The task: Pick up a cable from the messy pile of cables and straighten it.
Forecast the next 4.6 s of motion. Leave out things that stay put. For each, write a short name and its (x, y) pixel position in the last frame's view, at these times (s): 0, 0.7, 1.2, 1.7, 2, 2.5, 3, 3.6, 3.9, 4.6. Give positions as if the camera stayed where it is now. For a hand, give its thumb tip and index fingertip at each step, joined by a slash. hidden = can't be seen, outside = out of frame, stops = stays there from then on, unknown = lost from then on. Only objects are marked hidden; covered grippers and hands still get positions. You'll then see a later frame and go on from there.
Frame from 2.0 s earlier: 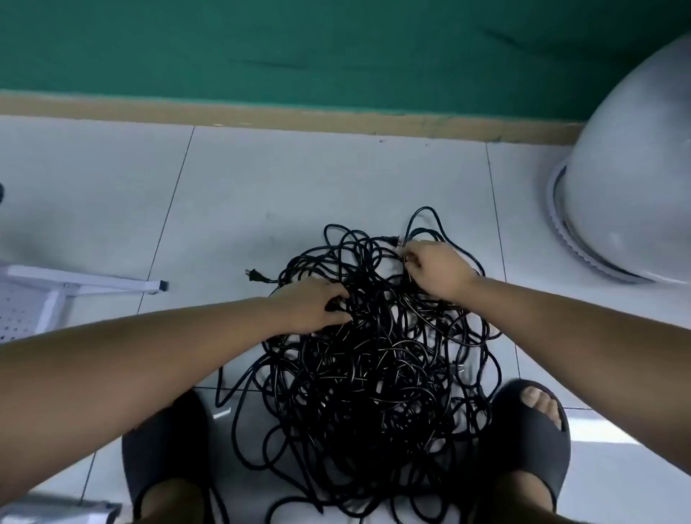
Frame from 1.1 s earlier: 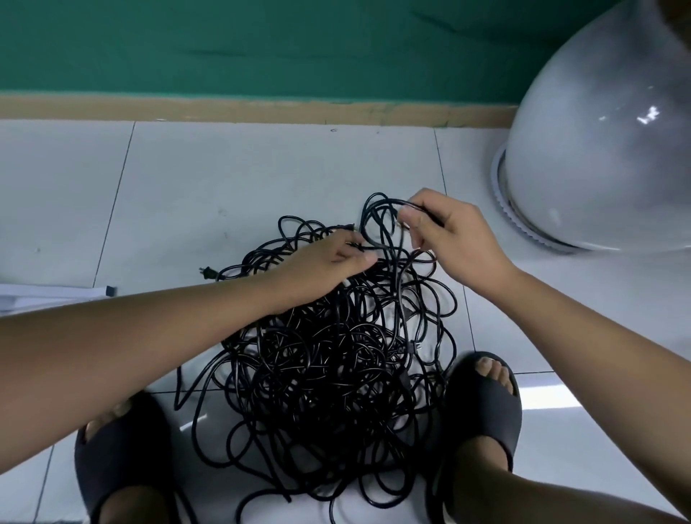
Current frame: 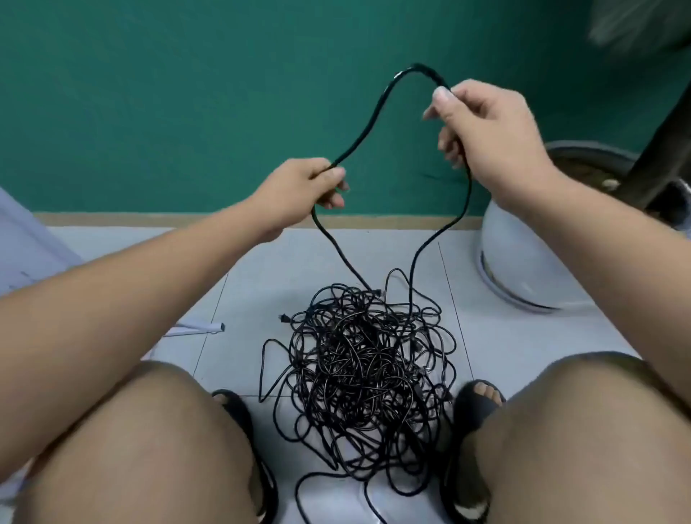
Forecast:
black power cable: (389, 92) (415, 191) (359, 186) (366, 202) (378, 180) (344, 198) (325, 184) (320, 192) (320, 192) (327, 181)
left hand: (338, 173)/(338, 193) (423, 228)/(419, 254) (362, 128)/(363, 155) (393, 203)/(388, 218) (375, 255)/(369, 265) (351, 173)/(350, 200) (327, 133)/(333, 156) (309, 136)/(317, 150) (294, 137)/(305, 147) (280, 125)/(326, 189)
right hand: (441, 94)/(431, 124) (419, 109)/(411, 125) (334, 268)/(344, 264) (362, 177)/(372, 204) (399, 110)/(392, 133) (379, 249)/(366, 246) (289, 254)/(310, 241) (306, 253)/(304, 255) (329, 236)/(347, 225) (325, 185)/(325, 221)

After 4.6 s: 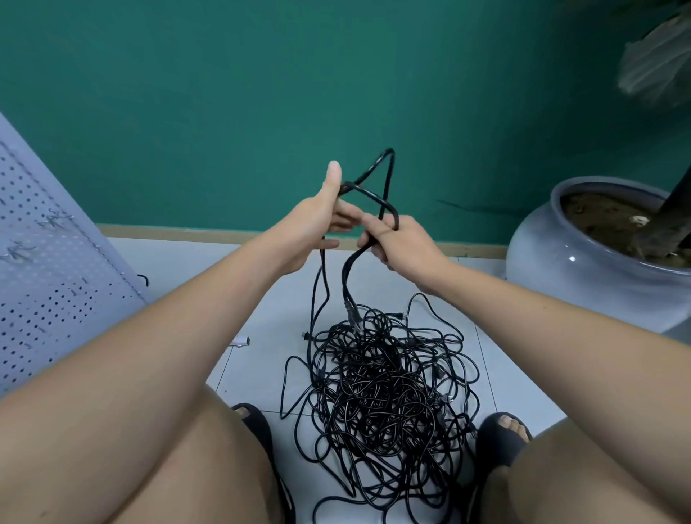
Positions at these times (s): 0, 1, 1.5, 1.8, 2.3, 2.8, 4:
black power cable: (369, 211) (392, 210) (385, 225) (403, 254) (429, 225) (414, 255) (435, 252)
left hand: (334, 161)/(368, 218) (392, 215)/(390, 229) (379, 188)/(380, 209) (415, 255)/(411, 265) (417, 311)/(415, 315) (408, 217)/(407, 230) (407, 290)/(405, 302)
right hand: (366, 214)/(364, 246) (420, 241)/(408, 238) (375, 298)/(377, 316) (402, 243)/(400, 261) (448, 180)/(436, 200) (419, 315)/(396, 297) (449, 202)/(438, 210)

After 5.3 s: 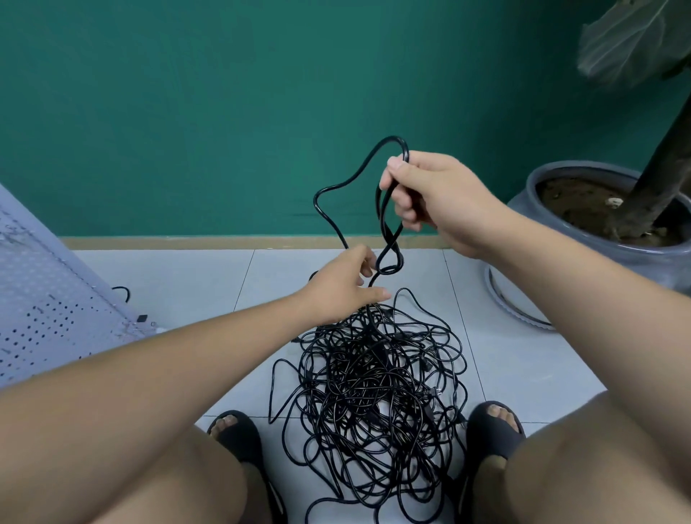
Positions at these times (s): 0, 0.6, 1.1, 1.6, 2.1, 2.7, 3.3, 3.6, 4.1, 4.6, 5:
black power cable: (387, 211) (392, 224) (404, 240) (348, 266) (356, 243) (378, 258) (379, 255) (362, 248) (374, 238) (371, 241) (363, 227)
left hand: (390, 294)/(373, 272) (302, 304)/(299, 309) (302, 322)/(298, 324) (343, 214)/(338, 227) (348, 164)/(351, 178) (401, 334)/(397, 335) (388, 268)/(394, 285) (359, 199)/(366, 217) (378, 265)/(377, 276) (384, 261)/(390, 270) (366, 188)/(377, 201)
right hand: (392, 165)/(389, 189) (452, 134)/(445, 160) (463, 125)/(451, 142) (384, 223)/(390, 240) (340, 287)/(343, 308) (380, 182)/(367, 200) (397, 252)/(384, 258) (382, 340)/(360, 338) (371, 228)/(372, 245) (390, 217)/(385, 243) (374, 300)/(365, 290)

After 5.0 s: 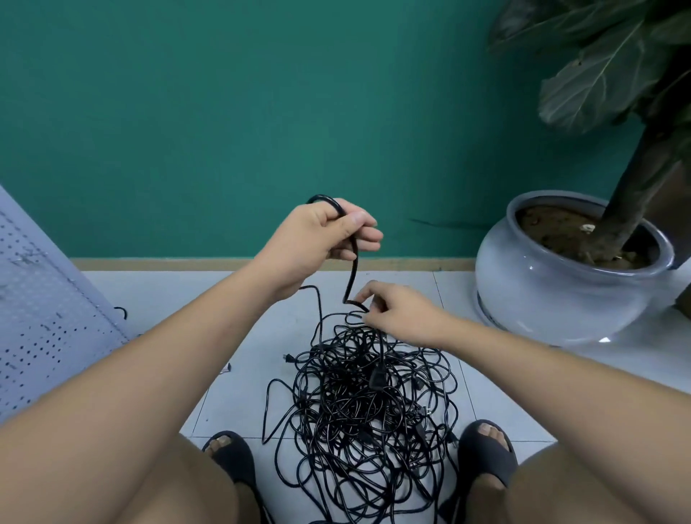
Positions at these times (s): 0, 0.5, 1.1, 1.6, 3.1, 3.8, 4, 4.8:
black power cable: (354, 251) (309, 222) (364, 226) (344, 205) (449, 215) (391, 244) (388, 255) (375, 249)
left hand: (357, 217)/(366, 228) (290, 176)/(307, 191) (351, 229)/(351, 211) (337, 179)/(342, 202) (413, 305)/(426, 343) (389, 246)/(357, 245) (374, 225)/(353, 225) (357, 179)/(343, 188)
right hand: (365, 317)/(356, 307) (373, 250)/(373, 276) (385, 194)/(386, 229) (381, 217)/(375, 228) (466, 139)/(469, 204) (385, 190)/(398, 247) (372, 211)/(389, 256) (351, 263)/(359, 283)

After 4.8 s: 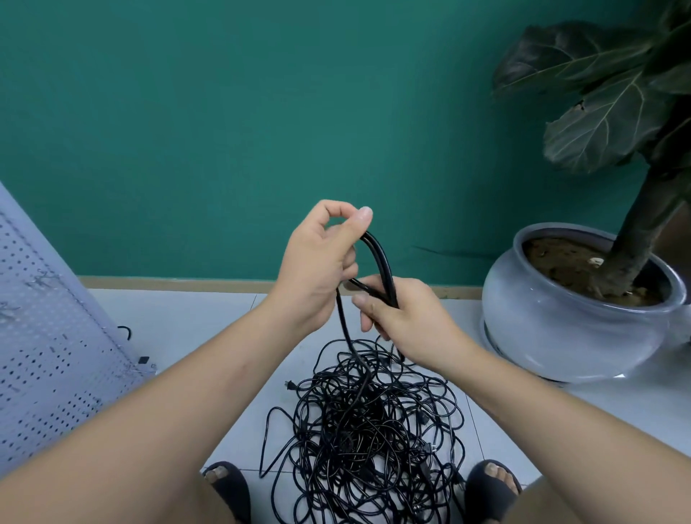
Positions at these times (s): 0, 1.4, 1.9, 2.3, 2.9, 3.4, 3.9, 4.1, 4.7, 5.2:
black power cable: (382, 286) (459, 244) (441, 257) (402, 294) (387, 291) (371, 289) (392, 280) (427, 263) (440, 252) (452, 245)
left hand: (366, 217)/(352, 226) (435, 397)/(431, 417) (430, 334)/(418, 339) (387, 261)/(367, 257) (376, 231)/(349, 236) (345, 196)/(355, 223) (349, 210)/(376, 236) (400, 319)/(411, 325) (428, 332)/(433, 359) (443, 366)/(416, 378)
right hand: (358, 298)/(365, 320) (438, 219)/(434, 246) (414, 236)/(442, 265) (405, 245)/(392, 311) (367, 309)/(386, 321) (345, 303)/(346, 323) (369, 284)/(380, 325) (402, 261)/(418, 299) (417, 243)/(423, 289) (422, 231)/(458, 260)

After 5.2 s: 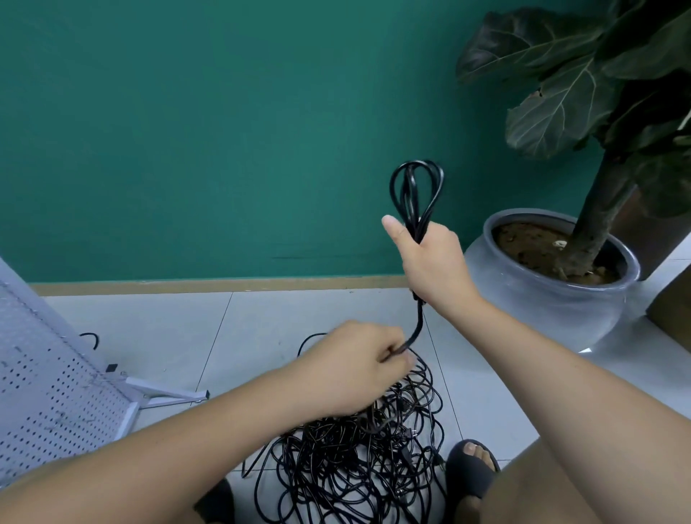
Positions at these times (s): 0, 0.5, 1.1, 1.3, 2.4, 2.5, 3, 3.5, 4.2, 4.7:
black power cable: (417, 232) (370, 276) (351, 287) (348, 294) (339, 283) (341, 285) (393, 252) (444, 227) (379, 263) (347, 279)
left hand: (412, 353)/(386, 366) (353, 253)/(340, 267) (352, 235)/(317, 237) (347, 218)/(321, 215) (349, 173)/(323, 196) (347, 179)/(324, 198) (361, 258)/(375, 284) (411, 373)/(411, 389) (368, 278)/(365, 284) (346, 239)/(322, 245)
right hand: (388, 220)/(424, 248) (356, 244)/(376, 306) (331, 313)/(361, 316) (329, 321)/(359, 322) (332, 308)/(317, 314) (321, 304)/(315, 316) (360, 243)/(373, 281) (399, 209)/(423, 251) (363, 235)/(380, 297) (341, 261)/(355, 317)

